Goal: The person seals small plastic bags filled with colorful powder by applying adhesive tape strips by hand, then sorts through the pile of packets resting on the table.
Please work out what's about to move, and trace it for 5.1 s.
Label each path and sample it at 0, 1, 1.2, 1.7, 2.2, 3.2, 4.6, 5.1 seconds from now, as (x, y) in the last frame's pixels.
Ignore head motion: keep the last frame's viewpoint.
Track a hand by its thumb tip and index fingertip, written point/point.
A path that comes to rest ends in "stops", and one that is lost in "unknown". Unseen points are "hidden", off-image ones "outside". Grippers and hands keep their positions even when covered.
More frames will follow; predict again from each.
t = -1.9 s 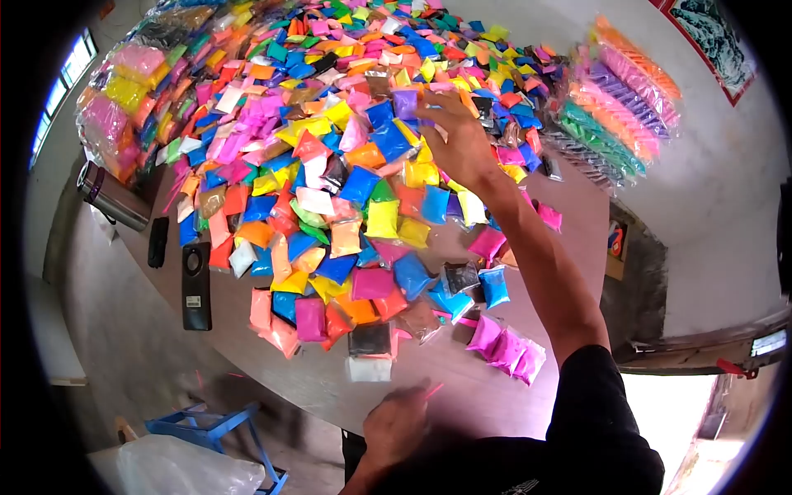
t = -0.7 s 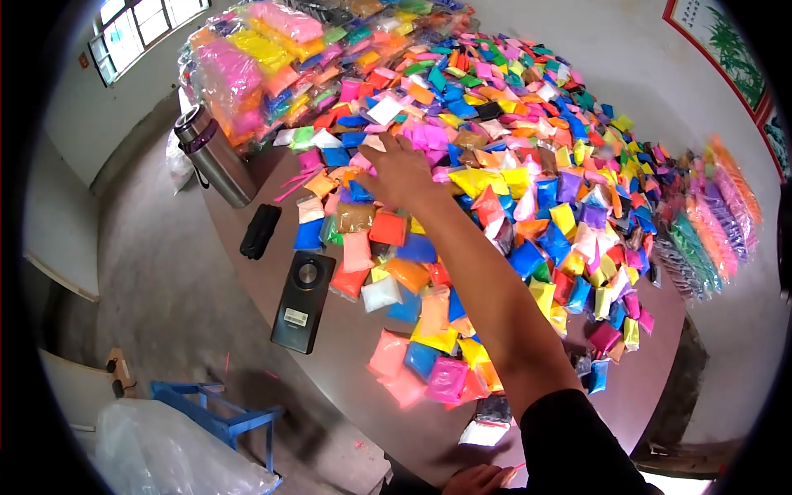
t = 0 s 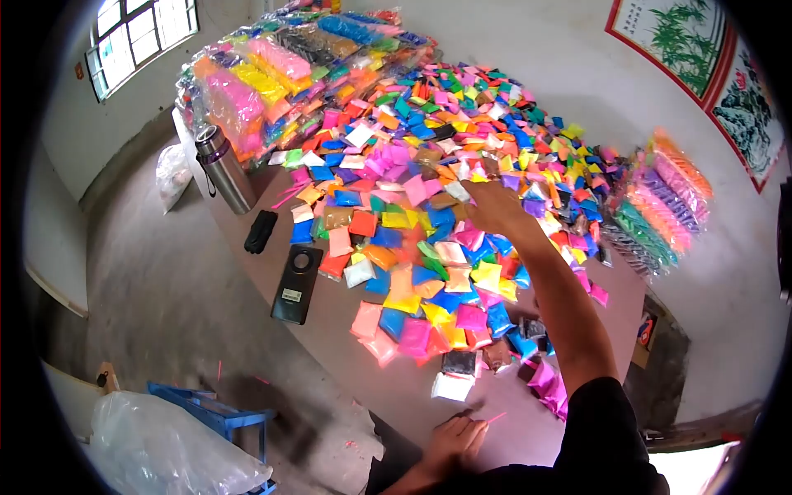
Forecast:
thin pink plastic tool: (490, 421) (470, 412) (483, 421) (475, 421) stops
small magenta packet: (460, 192) (525, 431) (523, 436) (512, 441) (504, 453) (502, 453) (511, 443) (503, 448)
left hand: (485, 428)/(485, 425) (482, 424)/(485, 418) (492, 433)/(493, 424) (503, 444)/(499, 436) (507, 444)/(505, 440) (506, 448)/(502, 447) (514, 456)/(510, 447) (512, 456)/(509, 443)
right hand: (473, 207)/(466, 185) (536, 428)/(531, 414) (533, 435)/(527, 423) (523, 442)/(519, 432) (512, 448)/(513, 441) (507, 449)/(506, 446) (521, 442)/(518, 436) (517, 446)/(516, 441)

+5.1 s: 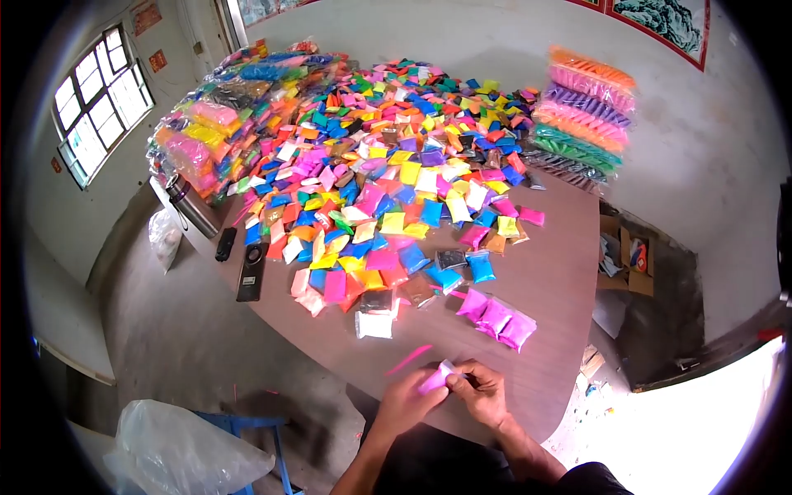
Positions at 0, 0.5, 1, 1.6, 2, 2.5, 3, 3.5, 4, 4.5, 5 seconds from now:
left hand: (444, 387)/(442, 375) (434, 384)/(435, 379) (429, 380)/(431, 381) (425, 377)/(425, 381) (432, 379)/(432, 378) (432, 379)/(432, 379) (429, 377)/(430, 375) (427, 379)/(425, 377) (428, 377)/(429, 380) (420, 371)/(424, 370) (432, 376)/(433, 371)

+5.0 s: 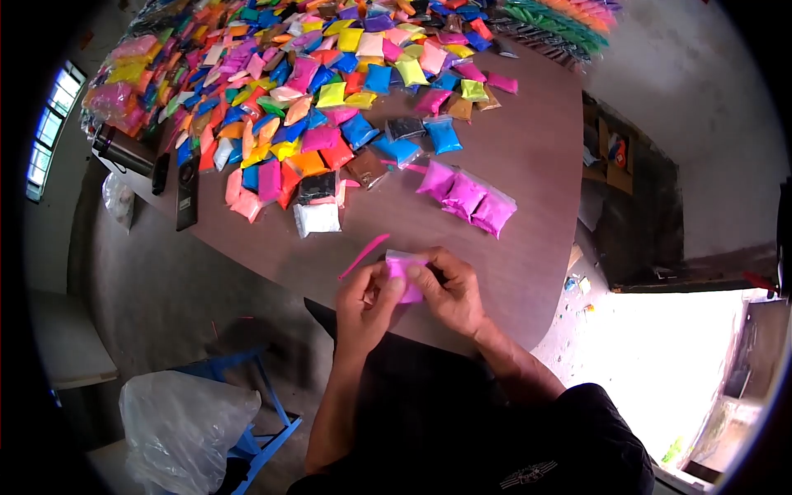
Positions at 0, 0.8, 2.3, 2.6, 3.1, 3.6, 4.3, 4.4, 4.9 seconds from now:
small magenta packet: (406, 276) (400, 272) (399, 296) (399, 291) (399, 282) (403, 276) (405, 266) (408, 262) (402, 266)
left hand: (392, 277)/(394, 269) (411, 289)/(402, 275) (381, 268)/(383, 272) (378, 269)/(381, 272) (380, 276)/(384, 270) (393, 279)/(396, 273) (402, 286)/(398, 273) stops

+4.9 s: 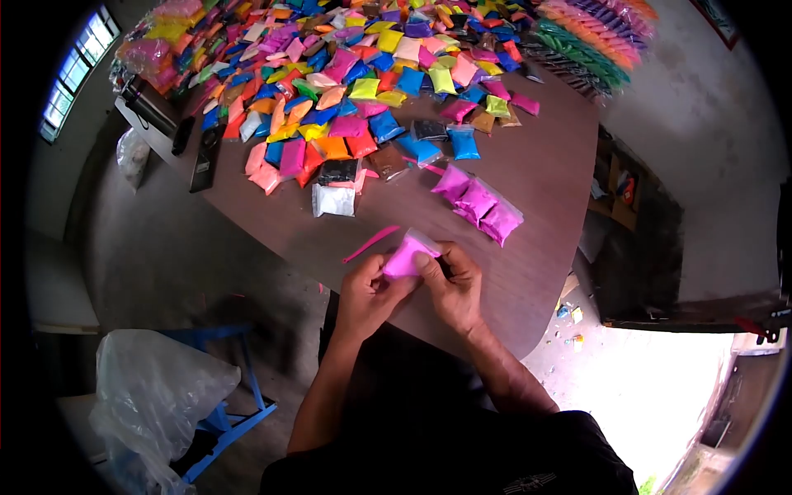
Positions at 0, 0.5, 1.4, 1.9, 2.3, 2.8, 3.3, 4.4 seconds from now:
thin pink plastic tool: hidden hidden hidden (395, 246) (414, 246) (398, 250) (412, 250) (383, 267)
left hand: (412, 276)/(406, 263) (400, 271)/(397, 268) (387, 279)/(387, 272) (385, 251)/(387, 245) (399, 248)/(404, 242) (388, 256)/(388, 252) (396, 255)/(399, 252) (378, 274)/(376, 268)
right hand: (420, 257)/(421, 250) (431, 251)/(430, 249) (414, 292)/(416, 276) (421, 293)/(417, 277) (425, 295)/(417, 281) (425, 293)/(417, 281) (426, 293)/(417, 282) (417, 289)/(412, 280)

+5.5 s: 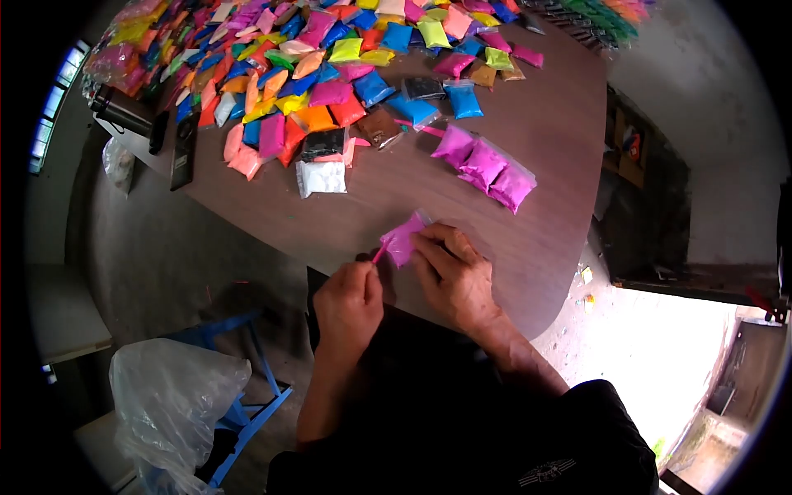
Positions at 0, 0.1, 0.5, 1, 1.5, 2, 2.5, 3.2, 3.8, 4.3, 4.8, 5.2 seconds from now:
thin pink plastic tool: (376, 256) (361, 247) (370, 252) (361, 248) (355, 235) (242, 234) (235, 225) (213, 255) (303, 217) (298, 217) (297, 218) (280, 219)
small magenta packet: (405, 239) (405, 238) (406, 237) (405, 238) (404, 237) (404, 237) (407, 238) (405, 241) (398, 235) (454, 144) stops
left hand: (373, 268)/(370, 267) (362, 261)/(359, 260) (367, 263)/(365, 260) (362, 260)/(359, 258) (357, 246)/(353, 248) (245, 243)/(244, 249) (233, 233)/(231, 242) (215, 262)/(215, 267) (298, 231)/(294, 231) (297, 230)/(292, 232) (295, 232)/(292, 232) (278, 230)/(274, 232)
right hand: (419, 256)/(416, 238) (418, 256)/(415, 238) (417, 257)/(417, 239) (417, 258)/(419, 243) (419, 260)/(422, 246) (418, 258)/(421, 246) (417, 261)/(418, 246) (416, 257)/(416, 239) (397, 262)/(395, 241) (454, 164)/(452, 149) (449, 162)/(448, 147) (388, 193)/(383, 175)

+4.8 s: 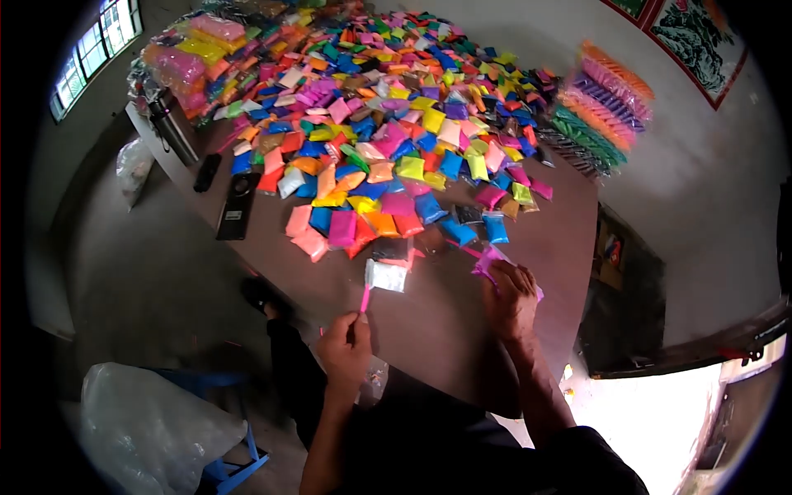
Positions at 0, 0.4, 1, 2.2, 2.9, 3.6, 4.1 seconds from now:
thin pink plastic tool: (364, 306) (350, 303) (398, 274) (415, 247) (432, 263) (453, 320) (455, 310)
small magenta packet: hidden hidden hidden (319, 90) (406, 267) (428, 342) (434, 324)
left hand: (362, 317)/(356, 316) (347, 312)/(341, 313) (356, 281)/(350, 285) (326, 102)/(320, 102) (388, 268)/(387, 269) (424, 322)/(422, 326) (432, 317)/(432, 320)
right hand: (490, 278)/(492, 268) (449, 298)/(451, 285) (396, 267)/(385, 274) (413, 249)/(406, 254) (419, 261)/(411, 260) (432, 324)/(430, 328) (439, 309)/(436, 316)

